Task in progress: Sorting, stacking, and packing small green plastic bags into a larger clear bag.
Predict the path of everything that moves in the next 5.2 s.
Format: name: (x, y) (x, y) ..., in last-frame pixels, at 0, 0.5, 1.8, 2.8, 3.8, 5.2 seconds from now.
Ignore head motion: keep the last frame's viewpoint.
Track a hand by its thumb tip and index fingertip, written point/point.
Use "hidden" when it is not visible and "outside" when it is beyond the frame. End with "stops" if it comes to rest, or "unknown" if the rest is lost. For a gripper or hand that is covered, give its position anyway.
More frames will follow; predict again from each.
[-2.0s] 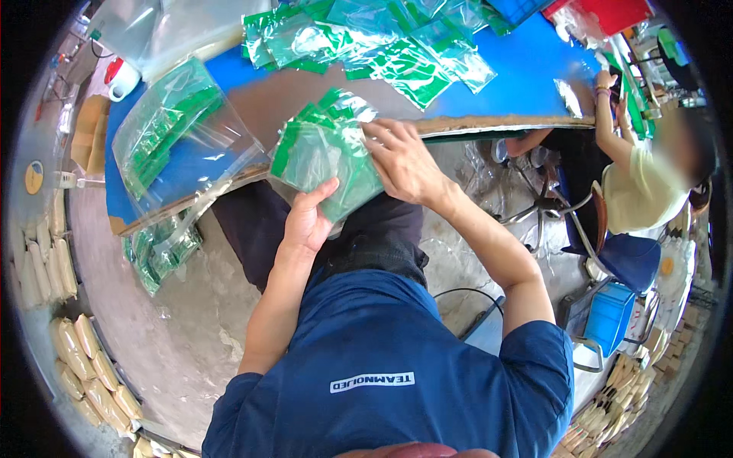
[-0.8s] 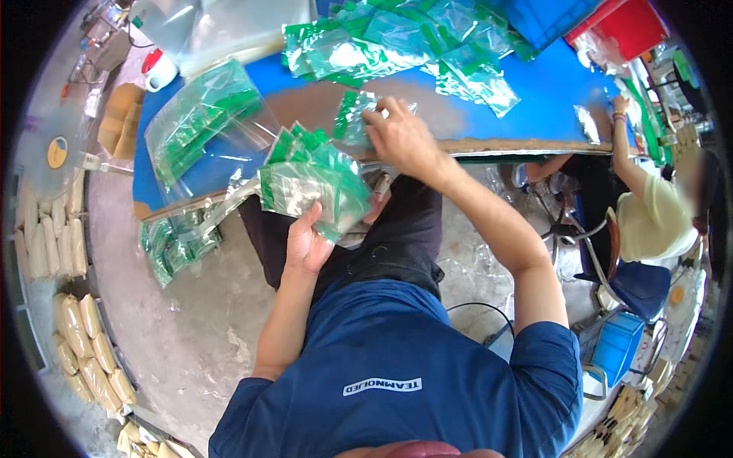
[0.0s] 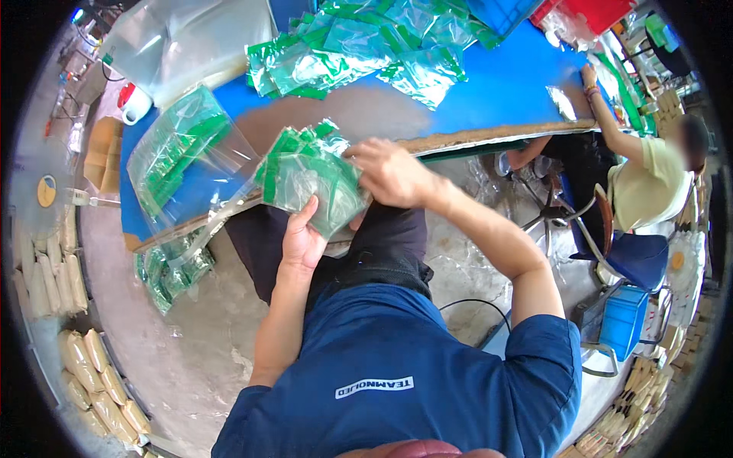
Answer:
stack of small green plastic bags: (312, 180) (322, 179) (234, 249) (252, 252) (224, 253) (190, 173)
left hand: (313, 199)/(319, 182) (321, 204)/(323, 186) (226, 283)/(235, 256) (242, 284)/(251, 259) (214, 290)/(225, 259) (195, 196)/(185, 179)
right hand: (368, 166)/(359, 152) (393, 128)/(391, 110) (378, 214)/(379, 210) (385, 216)/(384, 211) (389, 223)/(389, 218) (343, 193)/(343, 186)

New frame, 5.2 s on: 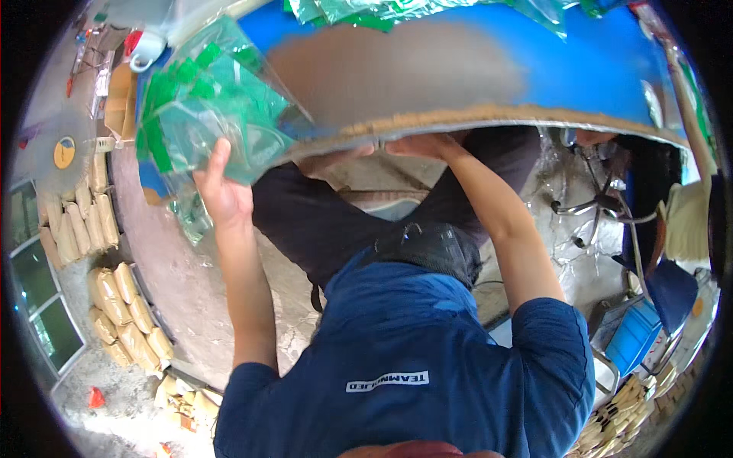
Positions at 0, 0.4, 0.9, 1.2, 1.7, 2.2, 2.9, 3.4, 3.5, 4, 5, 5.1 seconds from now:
stack of small green plastic bags: (208, 124) (215, 138) (218, 169) (293, 165) (295, 159) (295, 167) (313, 161) (310, 159) (315, 153) (331, 150) (340, 161) (340, 151)
small green and clear pouch: hidden hidden hidden hidden hidden hidden hidden hidden hidden hidden (400, 78) (378, 142)
left hand: (215, 151)/(203, 130) (233, 175)/(206, 147) (220, 205)/(215, 173) (298, 190)/(300, 160) (311, 179)/(313, 153) (313, 197)/(309, 168) (323, 187)/(323, 160) (321, 188)/(322, 160) (322, 186)/(323, 160) (335, 189)/(333, 159) (319, 211)/(345, 175) (320, 199)/(346, 167)
right hand: (397, 136)/(398, 127) (402, 142)/(400, 130) (415, 189)/(416, 172) (408, 108)/(399, 97) (346, 119)/(324, 103) (362, 136)/(343, 105) (374, 126)/(365, 116) (381, 141)/(358, 113) (392, 56)/(387, 28) (404, 66)/(398, 43) (428, 111)/(428, 105) (402, 119)/(398, 126)

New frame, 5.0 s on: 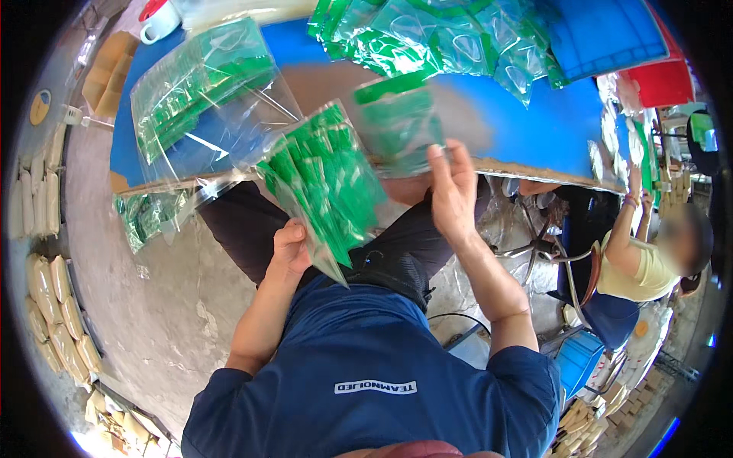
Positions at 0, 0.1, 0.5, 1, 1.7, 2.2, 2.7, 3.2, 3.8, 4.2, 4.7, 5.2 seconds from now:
stack of small green plastic bags: (323, 187) (325, 177) (305, 198) (308, 178) (299, 181) (306, 174) (300, 182) (311, 185) (326, 187) (364, 55) (360, 80) (361, 90)
small green and clear pouch: (399, 124) (369, 175) hidden hidden hidden hidden hidden hidden hidden hidden hidden hidden
small green and clear pouch: hidden hidden hidden hidden hidden hidden (357, 110) (352, 137) hidden hidden hidden hidden
left hand: (296, 230)/(324, 201) (299, 219)/(326, 193) (284, 239)/(304, 203) (293, 217)/(310, 191) (295, 214)/(310, 185) (303, 211)/(316, 182) (295, 217)/(322, 189) (305, 211)/(321, 188) (328, 217)/(333, 185) (353, 120)/(343, 68) (370, 122)/(325, 31) (373, 132)/(332, 43)
right hand: (416, 156)/(415, 150) (396, 159)/(387, 164) (379, 161)/(391, 127) (396, 58)/(408, 31) (371, 148)/(364, 119) (374, 161)/(360, 141) (377, 121)/(379, 107) (384, 108)/(382, 76) (361, 199)/(403, 125) (370, 133)/(419, 41) (362, 127)/(397, 57) (360, 133)/(391, 72)

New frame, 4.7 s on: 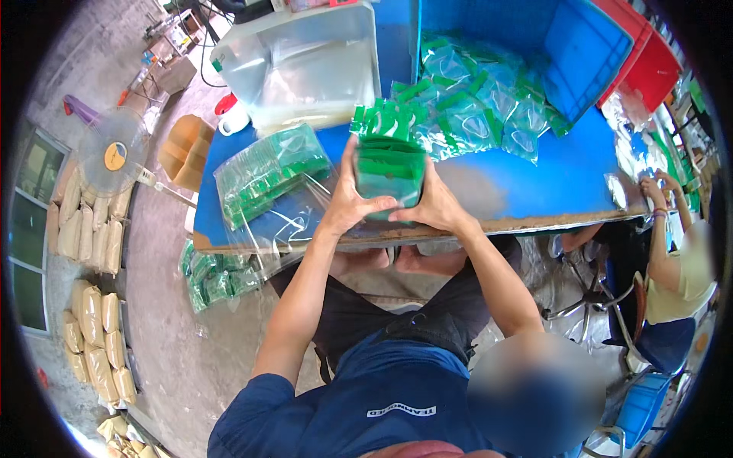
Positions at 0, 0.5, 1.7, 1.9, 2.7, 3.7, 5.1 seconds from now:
stack of small green plastic bags: (389, 172) (391, 180) (398, 183) (398, 176) (374, 210) (384, 212) (397, 184)
left hand: (399, 203)/(359, 136) (403, 211)/(366, 145) (402, 210)/(383, 159) (406, 214)/(394, 167) (371, 236)/(379, 203) (330, 228)/(306, 198) (314, 207)/(311, 194)
right hand: (397, 209)/(415, 149) (395, 214)/(412, 162) (400, 222)/(417, 160) (403, 220)/(419, 163) (417, 198)/(370, 243) (392, 237)/(429, 176) (400, 183)/(409, 171)

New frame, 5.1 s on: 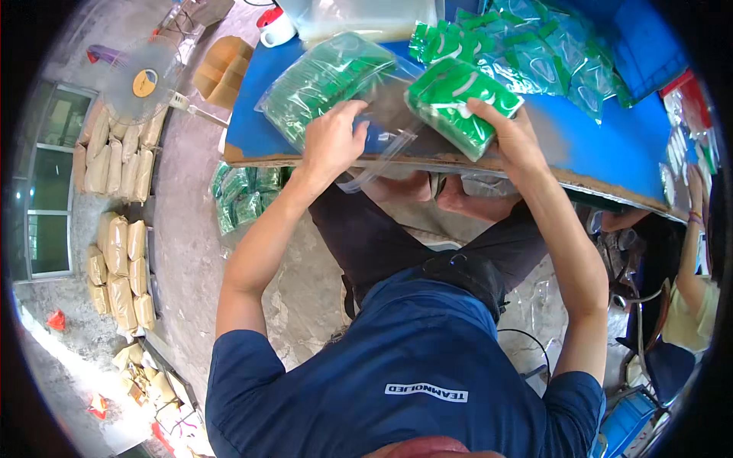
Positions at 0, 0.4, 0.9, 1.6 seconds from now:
stack of small green plastic bags: (462, 105) (455, 92) (462, 94) (408, 150)
left hand: (364, 120)/(362, 105) (361, 140)/(369, 109) (342, 148)/(356, 124) (347, 106)/(348, 101)
right hand: (466, 103)/(475, 95) (473, 91)/(477, 83) (476, 92)/(483, 83) (428, 135)/(425, 121)

